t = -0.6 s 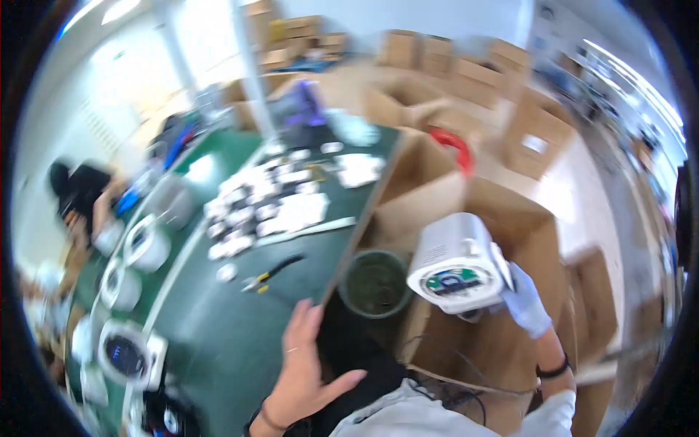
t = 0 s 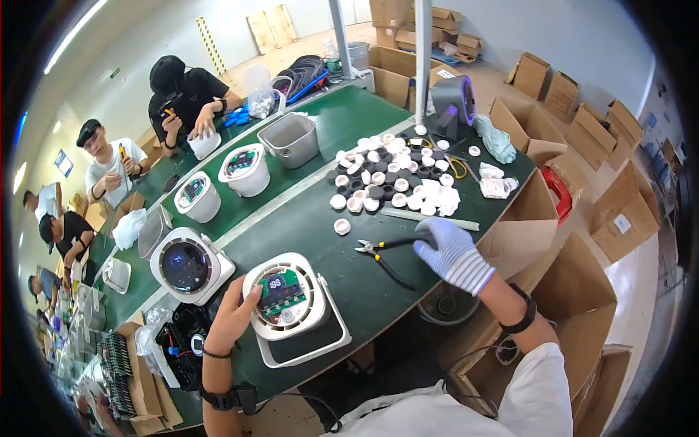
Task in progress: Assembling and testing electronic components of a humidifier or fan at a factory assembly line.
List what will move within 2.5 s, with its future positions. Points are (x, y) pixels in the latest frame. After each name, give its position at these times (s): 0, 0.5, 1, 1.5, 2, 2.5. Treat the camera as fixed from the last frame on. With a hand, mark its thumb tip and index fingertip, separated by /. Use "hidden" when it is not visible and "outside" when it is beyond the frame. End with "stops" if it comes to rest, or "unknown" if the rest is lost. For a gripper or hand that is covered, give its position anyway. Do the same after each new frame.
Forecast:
white fan housing with green circuit board and stand: (287, 300) (290, 314) (286, 292) (286, 319) (282, 322) hidden
black and yellow cutting pliers: (384, 252) (384, 252) (387, 250) (374, 267) (358, 297) (349, 298)
left hand: (259, 290)/(261, 277) (272, 286)/(279, 266) (293, 318)/(253, 267) (324, 359)/(290, 282) (318, 365)/(282, 288) unknown
right hand: (417, 244)/(421, 230) (451, 232)/(449, 215) (388, 258)/(389, 248) (367, 272)/(370, 257) (335, 306)/(347, 308) (330, 306)/(344, 308)

